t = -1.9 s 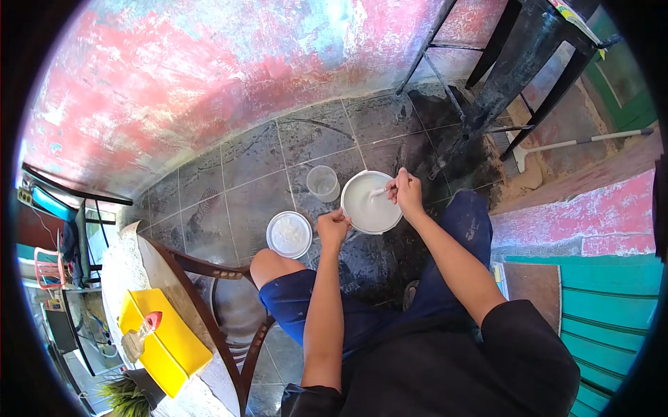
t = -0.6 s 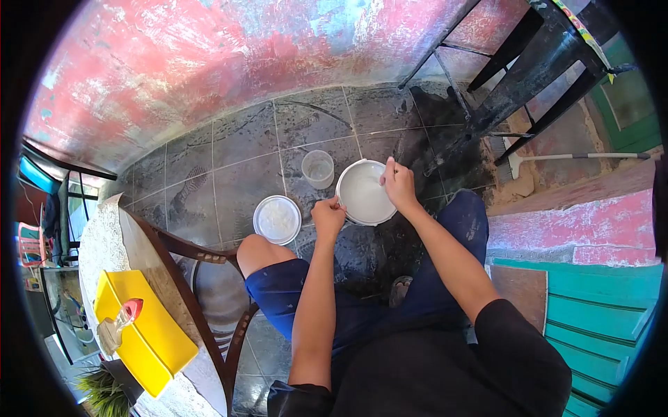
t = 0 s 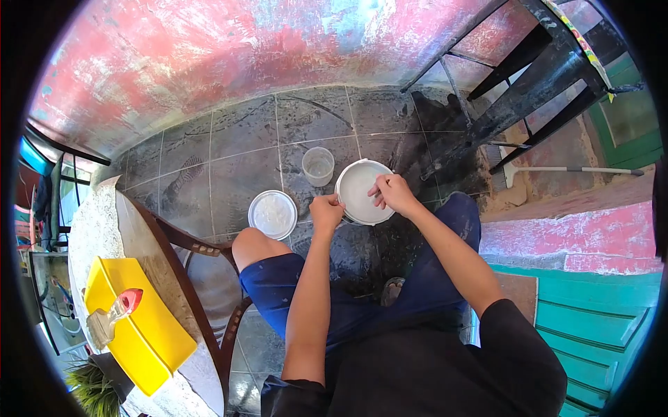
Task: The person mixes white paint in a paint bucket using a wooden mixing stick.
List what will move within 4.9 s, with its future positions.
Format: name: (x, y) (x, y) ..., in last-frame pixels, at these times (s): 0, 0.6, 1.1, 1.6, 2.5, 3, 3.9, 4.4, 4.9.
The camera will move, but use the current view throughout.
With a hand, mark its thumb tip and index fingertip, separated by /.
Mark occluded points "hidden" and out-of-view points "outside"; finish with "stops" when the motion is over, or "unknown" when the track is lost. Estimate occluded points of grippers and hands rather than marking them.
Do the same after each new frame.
paint-coated wooden mixing stick: (375, 195) hidden hidden hidden (355, 195) (356, 182) (368, 177) hidden hidden
right hand: (379, 173)/(377, 193) (379, 209)/(380, 207) (376, 207)/(377, 206) (370, 199)/(372, 198) (372, 195)/(372, 193) (372, 184)/(371, 181) (380, 183)/(380, 180) (381, 192)/(382, 192) (383, 204)/(382, 202)

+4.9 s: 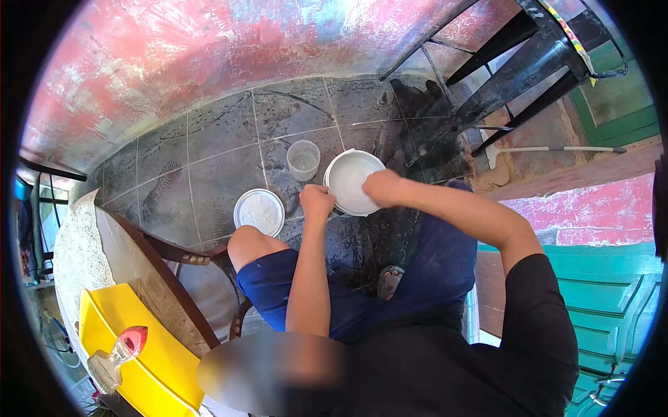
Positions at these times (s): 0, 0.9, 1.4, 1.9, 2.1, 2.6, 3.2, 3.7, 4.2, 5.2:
right hand: (375, 194)/(374, 192) (378, 186)/(377, 182) (375, 188)/(374, 185) (371, 189)/(371, 187) (364, 175)/(363, 173) (359, 177)/(357, 173) (369, 182)/(369, 179) (372, 186)/(370, 182) (371, 190)/(371, 185) (380, 189)/(379, 183)

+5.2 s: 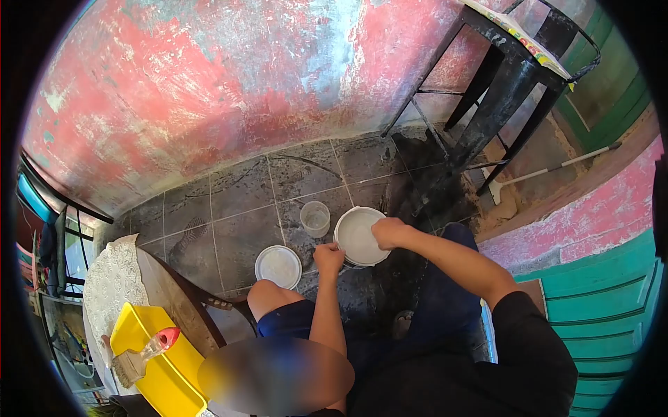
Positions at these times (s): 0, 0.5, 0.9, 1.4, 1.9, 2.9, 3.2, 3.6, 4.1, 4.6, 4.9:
paint-coated wooden mixing stick: hidden (375, 231) (372, 223) (368, 225) (370, 221) (373, 220) (375, 220) (378, 233) (373, 218) (367, 229) (371, 232)
right hand: (382, 239)/(382, 234) (385, 232)/(387, 228) (374, 206)/(380, 216) (368, 198)/(370, 216) (383, 176)/(386, 201) (404, 184)/(401, 203) (402, 187)/(399, 205) (394, 194)/(392, 210) (393, 189)/(390, 206) (383, 189)/(383, 207) (383, 192)/(384, 209)

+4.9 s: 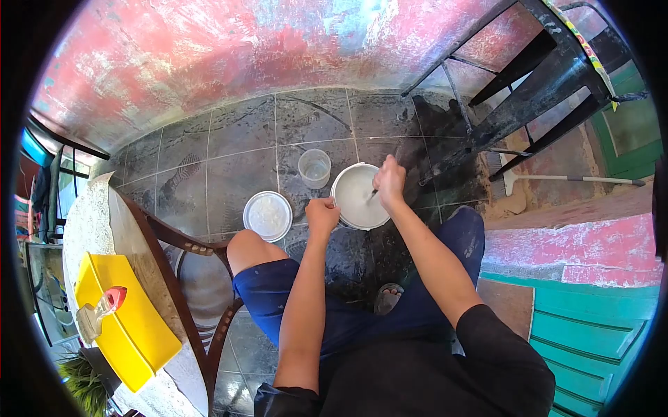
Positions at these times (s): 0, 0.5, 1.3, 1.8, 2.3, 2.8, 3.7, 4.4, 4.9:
paint-coated wooden mixing stick: (373, 194) (385, 182) (374, 192) (379, 184) (372, 195) (372, 182) hidden (371, 191) (366, 195)
right hand: (394, 153)/(391, 171) (415, 153)/(410, 170) (402, 154)/(397, 173) (397, 153)/(390, 174) (389, 156)/(386, 177) (401, 154)/(388, 173) (387, 159)/(383, 179) (386, 157)/(385, 176) (362, 184)/(376, 187)

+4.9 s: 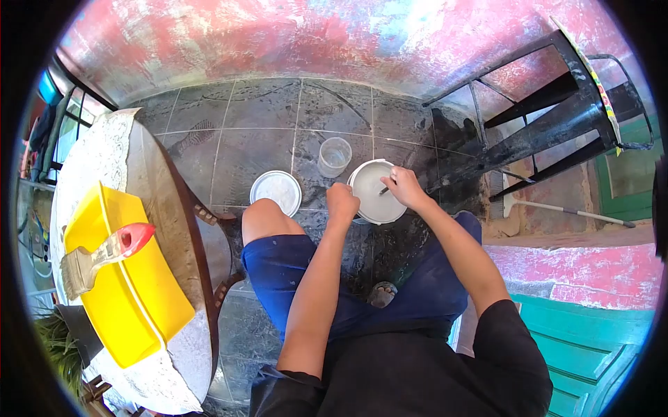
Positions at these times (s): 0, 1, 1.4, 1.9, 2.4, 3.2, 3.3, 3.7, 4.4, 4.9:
paint-coated wooden mixing stick: (385, 190) (384, 183) (383, 180) (386, 176) (379, 179) (367, 184) (377, 171) (371, 178) (386, 202) (386, 183)
right hand: (383, 178)/(395, 184) (395, 206)/(397, 205) (395, 188)/(396, 186) (399, 185)/(399, 182) (399, 183)/(399, 181) (378, 189)/(381, 186) (388, 178)/(389, 175) (386, 183)/(388, 182) (395, 199)/(399, 198) (393, 194)/(401, 197)

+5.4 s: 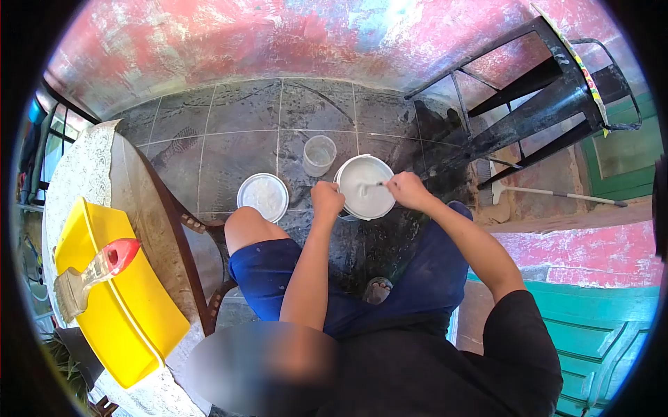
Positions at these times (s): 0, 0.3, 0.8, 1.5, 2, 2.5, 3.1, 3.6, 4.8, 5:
paint-coated wooden mixing stick: (375, 185) (379, 181) (375, 185) (387, 192) (378, 198) (365, 203) (353, 182) (350, 182) (378, 200) (366, 174)
right hand: (385, 187)/(393, 192) (388, 189)/(396, 194) (387, 188)/(395, 193) (389, 193)/(399, 195) (386, 199)/(387, 196) (373, 200)/(377, 197) (368, 185)/(369, 184) (366, 187)/(365, 184) (379, 197)/(387, 197) (371, 176)/(382, 180)

